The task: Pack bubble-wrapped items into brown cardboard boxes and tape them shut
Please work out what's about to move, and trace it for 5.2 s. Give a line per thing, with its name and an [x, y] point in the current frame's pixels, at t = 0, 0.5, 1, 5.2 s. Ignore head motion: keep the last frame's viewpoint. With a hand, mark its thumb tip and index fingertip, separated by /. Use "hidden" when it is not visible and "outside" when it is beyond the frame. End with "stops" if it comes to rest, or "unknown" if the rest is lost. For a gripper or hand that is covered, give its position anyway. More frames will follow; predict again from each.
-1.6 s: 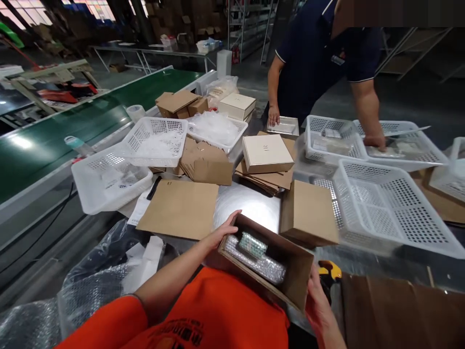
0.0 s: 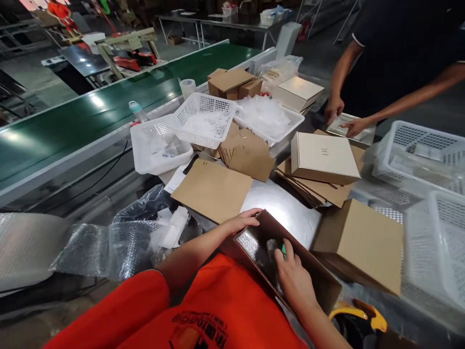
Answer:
brown cardboard box: [283, 264] [281, 267] [281, 265] [270, 264]
small green bubble-wrapped item: [277, 252] [276, 253] [259, 240] hidden
left hand: [258, 225]/[266, 213] [258, 226]/[265, 214] [258, 224]/[264, 213] [262, 241]/[257, 219]
right hand: [285, 261]/[275, 253] [287, 263]/[278, 253] [259, 241]/[253, 239] [300, 276]/[308, 271]

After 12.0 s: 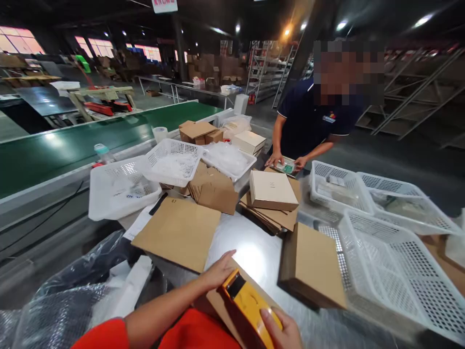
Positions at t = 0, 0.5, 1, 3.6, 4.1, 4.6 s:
brown cardboard box: [243, 305] [240, 324] [244, 321] [248, 303] [240, 306] [248, 298]
yellow tape dispenser: hidden [250, 314] hidden hidden outside outside
left hand: [234, 272]/[233, 254] [211, 320]/[237, 264] [210, 306]/[231, 257] [253, 288]/[247, 248] unknown

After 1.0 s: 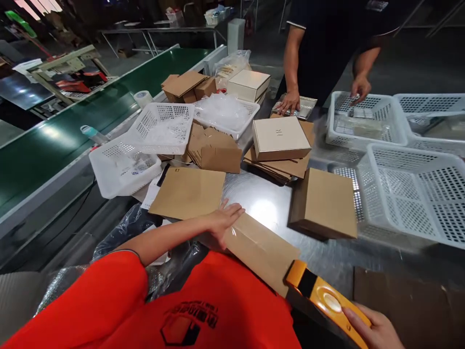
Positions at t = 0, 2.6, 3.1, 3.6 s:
brown cardboard box: [258, 254] [260, 242] [254, 244] [260, 238]
left hand: [227, 247]/[242, 208] [264, 230]/[256, 199] unknown

